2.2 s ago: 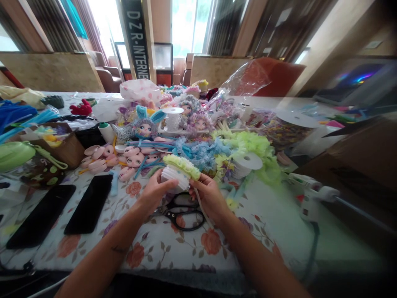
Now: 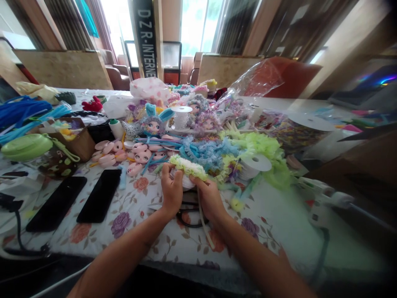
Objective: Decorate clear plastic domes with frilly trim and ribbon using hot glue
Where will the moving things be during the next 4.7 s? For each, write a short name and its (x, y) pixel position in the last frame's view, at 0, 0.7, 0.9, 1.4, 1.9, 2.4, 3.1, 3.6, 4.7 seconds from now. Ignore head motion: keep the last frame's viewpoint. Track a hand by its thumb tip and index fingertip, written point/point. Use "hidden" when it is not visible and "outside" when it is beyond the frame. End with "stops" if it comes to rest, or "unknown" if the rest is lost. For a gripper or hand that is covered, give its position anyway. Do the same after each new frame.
cream ribbon strip: (202, 213) (200, 209) (201, 209) (205, 206) (198, 177) (201, 177) (201, 183) (194, 181) (205, 222)
left hand: (178, 169)/(176, 170) (176, 164)/(174, 171) (179, 162)/(176, 167) (183, 169)/(188, 165) (177, 168)/(183, 164) (180, 172)/(180, 160) (180, 172)/(183, 162) (178, 172)/(185, 168) (172, 168)/(182, 165)
right hand: (190, 175)/(187, 173) (192, 173)/(189, 172) (197, 170)/(191, 171) (200, 171)/(192, 175) (202, 176)/(200, 177) (203, 178)/(200, 178) (203, 181)/(200, 185) (202, 181)/(203, 189) (200, 176)/(204, 188)

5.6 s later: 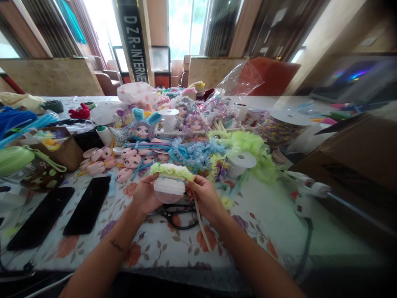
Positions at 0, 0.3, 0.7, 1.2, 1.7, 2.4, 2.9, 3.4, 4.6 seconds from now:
clear plastic dome with green frilly trim: (170, 183) (171, 179) (163, 170) (151, 164) (152, 165) (155, 168) stops
cream ribbon strip: (198, 211) (198, 210) (190, 175) (207, 189) (212, 199) (212, 199) hidden hidden hidden
white hot glue gun: (307, 186) (307, 186) (307, 186) (307, 186) (273, 189) (228, 193) (193, 185) stops
left hand: (160, 173)/(171, 170) (161, 170)/(172, 168) (157, 169)/(159, 161) (147, 162)/(144, 154) unknown
right hand: (184, 180)/(189, 185) (185, 177)/(189, 183) (191, 177)/(192, 179) (200, 174)/(200, 173) unknown

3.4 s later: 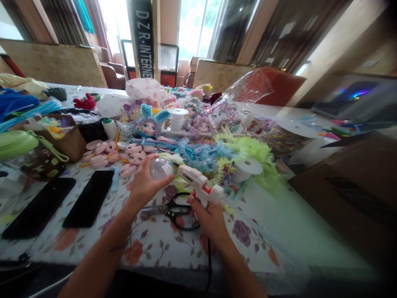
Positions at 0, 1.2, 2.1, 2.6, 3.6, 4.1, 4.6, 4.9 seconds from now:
left hand: (172, 174)/(161, 157) (171, 172)/(159, 158) (169, 170)/(157, 157) (166, 168)/(156, 156) (162, 165)/(156, 154) (158, 162)/(157, 155) (161, 163)/(156, 155) (157, 161)/(159, 156)

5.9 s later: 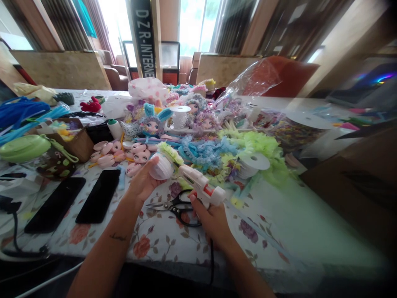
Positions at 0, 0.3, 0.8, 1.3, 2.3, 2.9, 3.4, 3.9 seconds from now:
left hand: (158, 157)/(164, 155) (157, 156)/(163, 156) (154, 154)/(162, 155) (154, 153)/(165, 157) (150, 154)/(163, 157) stops

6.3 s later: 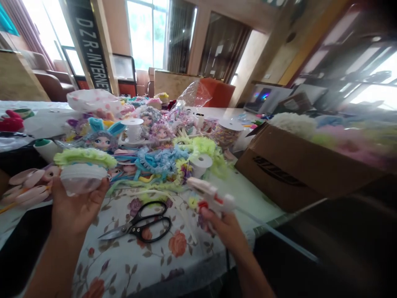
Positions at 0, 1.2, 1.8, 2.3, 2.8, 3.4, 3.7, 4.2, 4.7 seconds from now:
clear plastic dome with green frilly trim: (84, 171) (103, 169) (108, 176) (120, 187) (125, 183) (126, 187) (127, 187) (128, 189) (128, 190)
cream ribbon strip: (182, 214) (177, 211) (148, 191) (158, 227) (153, 227) (157, 228) (157, 229) (156, 232) (156, 235)
white hot glue gun: (212, 197) (246, 178) stops
left hand: (58, 177)/(85, 166) (90, 173)/(101, 164) (113, 178)/(98, 171) (118, 181)/(107, 174) (129, 187)/(116, 178) (131, 188)/(117, 181) (128, 188)/(117, 181) (125, 185)/(117, 183) (124, 184)/(118, 184)
right hand: (203, 206)/(199, 207) (172, 194)/(169, 193) (151, 191)/(151, 192) (142, 187)/(139, 189) (138, 184)/(138, 186) (140, 185)/(142, 187) (141, 185)/(143, 188) (140, 188)/(142, 191) (138, 190)/(139, 193)

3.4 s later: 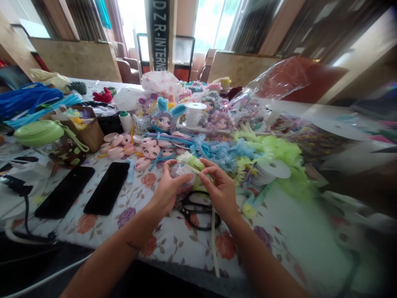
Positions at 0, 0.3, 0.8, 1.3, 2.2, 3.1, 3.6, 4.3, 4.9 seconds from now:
clear plastic dome with green frilly trim: (187, 171) (188, 171) (189, 173) (188, 174) (192, 172) (195, 174) (191, 171) stops
cream ribbon strip: (213, 223) (213, 224) (212, 227) (212, 230) (215, 229) (215, 230) (211, 227) (201, 223) (204, 220)
left hand: (193, 173)/(177, 162) (192, 173)/(177, 162) (188, 168)/(177, 164) (186, 166)/(177, 165) unknown

